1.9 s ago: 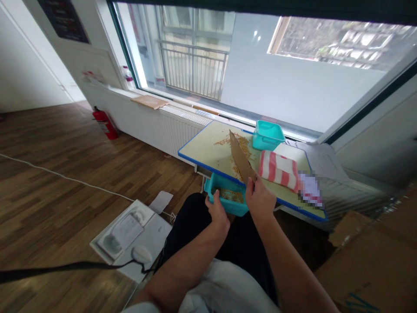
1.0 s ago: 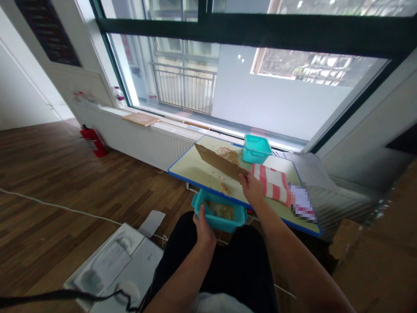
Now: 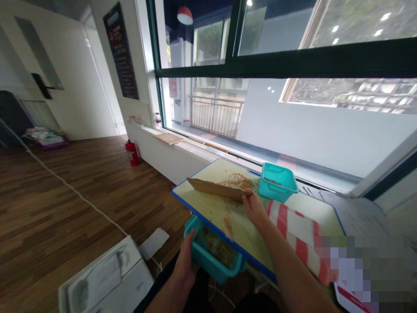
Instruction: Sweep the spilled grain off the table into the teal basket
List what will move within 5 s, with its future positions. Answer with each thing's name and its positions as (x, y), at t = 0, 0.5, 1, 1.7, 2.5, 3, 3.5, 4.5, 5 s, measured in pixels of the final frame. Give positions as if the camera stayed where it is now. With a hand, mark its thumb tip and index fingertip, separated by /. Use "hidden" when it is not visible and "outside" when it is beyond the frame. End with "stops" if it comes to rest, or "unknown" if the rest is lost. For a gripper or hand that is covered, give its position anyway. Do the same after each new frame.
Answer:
brown cardboard strip: (218, 190) (226, 197) (232, 206) (238, 218) (243, 229) (238, 205) (258, 205) (251, 199) (243, 202)
teal plastic basket: (214, 250) (214, 252) (216, 255) (224, 264) (225, 272) (222, 262) (222, 264) (221, 267) (220, 267)
left hand: (192, 230)/(192, 231) (190, 234)/(195, 235) (194, 236)/(199, 238) (199, 242)/(204, 242) (199, 250)/(203, 249) stops
right hand: (244, 197)/(242, 192) (251, 197)/(251, 193) (257, 198)/(257, 196) (259, 198)/(260, 199) (261, 200)/(261, 201) (263, 196)/(268, 195) (274, 230)/(280, 224) (262, 222)/(266, 218) (259, 223)/(265, 219)

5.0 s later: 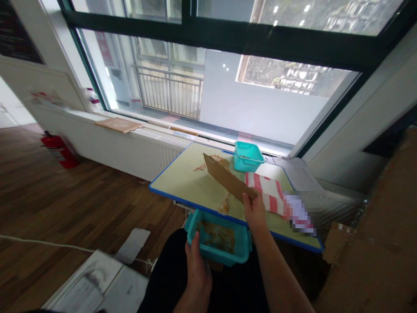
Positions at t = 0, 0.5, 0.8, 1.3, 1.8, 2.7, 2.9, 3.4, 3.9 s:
brown cardboard strip: (228, 179) (225, 184) (224, 194) (193, 183) (192, 192) (224, 214) (208, 196) (216, 208) (220, 208)
teal plastic basket: (218, 238) (218, 236) (213, 230) (205, 228) (187, 221) (210, 231) (207, 229) (205, 227) (219, 232)
left hand: (197, 231)/(197, 229) (196, 231)/(195, 229) (192, 224)/(191, 223) (186, 224)/(185, 223) (165, 216)/(167, 213) (193, 218)/(187, 221) (187, 221)/(183, 223) (186, 221)/(180, 224) (202, 222)/(198, 222)
right hand: (245, 193)/(247, 189) (245, 199)/(248, 193) (244, 208)/(248, 200) (221, 204)/(219, 198) (219, 194)/(221, 191) (255, 242)/(255, 236) (237, 219)/(236, 213) (246, 228)/(247, 223) (251, 231)/(249, 226)

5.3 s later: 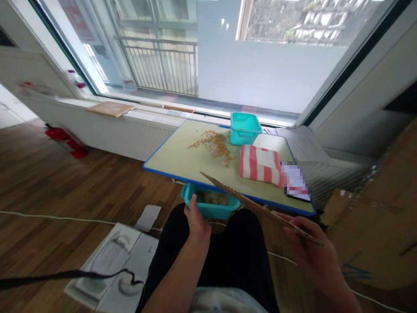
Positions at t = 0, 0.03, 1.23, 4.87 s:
brown cardboard strip: (253, 205) (256, 207) (267, 214) (218, 136)
right hand: (286, 228)/(287, 224) (289, 231)/(290, 226) (291, 240)/(296, 237) (239, 140)/(240, 140)

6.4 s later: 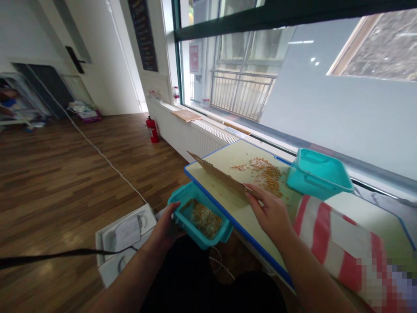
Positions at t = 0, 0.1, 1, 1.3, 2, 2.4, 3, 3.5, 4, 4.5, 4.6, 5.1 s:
brown cardboard strip: (225, 179) (223, 179) (213, 184) (218, 186) (231, 189) (264, 162) (284, 172) (279, 174) (278, 173) (275, 174) (270, 172) (265, 175)
teal plastic basket: (201, 217) (199, 213) (201, 214) (201, 213) (206, 219) (203, 219) (203, 217) (202, 218) (204, 220) (216, 231) (216, 230) (212, 227)
spilled grain: (267, 175) (267, 175) (267, 175) (267, 175) (267, 175) (267, 175) (267, 189) (267, 192) (266, 193) (262, 192) stops
left hand: (179, 204)/(184, 206) (178, 201)/(182, 204) (181, 199)/(185, 203) (179, 199)/(183, 204) (186, 204)/(190, 207) (185, 205)/(188, 207) (185, 204)/(187, 206) (185, 206)/(188, 208) (187, 206)/(189, 209) (196, 213)/(199, 216) (196, 213)/(199, 216) (193, 211)/(195, 212)
right hand: (249, 195)/(242, 185) (247, 197)/(241, 186) (239, 200)/(232, 191) (247, 197)/(242, 190) (251, 204)/(254, 199) (285, 187)/(290, 179) (308, 184)/(319, 180) (302, 185)/(311, 180) (300, 186)/(309, 182) (296, 188)/(304, 182) (292, 188)/(300, 183) (286, 192)/(294, 184)

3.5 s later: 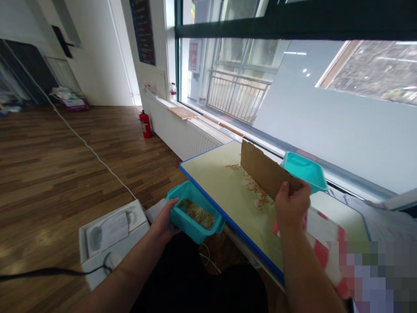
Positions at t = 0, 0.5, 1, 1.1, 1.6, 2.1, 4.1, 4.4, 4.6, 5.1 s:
brown cardboard strip: (267, 173) (266, 172) (263, 172) (259, 170) (254, 173) (253, 168) (215, 145) (217, 148) (218, 153) (220, 163)
teal plastic basket: (195, 212) (196, 214) (207, 224) (207, 223) (203, 220) (203, 219) hidden (188, 199) (188, 201) (194, 203)
left hand: (179, 200)/(181, 202) (180, 200)/(182, 203) (189, 207)/(191, 210) (189, 207)/(191, 210) (186, 204)/(188, 206) (185, 203)/(188, 206) unknown
right hand: (286, 183)/(293, 179) (284, 184)/(291, 180) (280, 185)/(287, 181) (277, 186)/(284, 181) (272, 188)/(279, 182) (268, 185)/(275, 179) (233, 140)/(226, 140) (235, 141)/(225, 143) (237, 146)/(227, 147) (239, 155)/(228, 156)

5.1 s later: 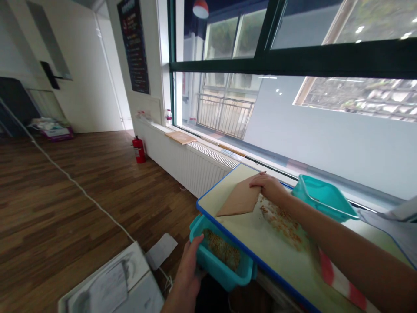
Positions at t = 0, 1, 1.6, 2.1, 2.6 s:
brown cardboard strip: (242, 197) (237, 204) (251, 226) (256, 217) (250, 229)
teal plastic basket: (222, 252) (224, 257) (228, 261) (241, 278) (244, 281)
left hand: (201, 235)/(201, 236) (202, 238)/(202, 239) (210, 244)/(204, 245) (219, 261)/(213, 259) (223, 261)/(216, 257)
right hand: (261, 187)/(249, 189) (257, 191)/(246, 193) (270, 207)/(258, 209) (285, 230)/(273, 220) (278, 247)/(263, 232)

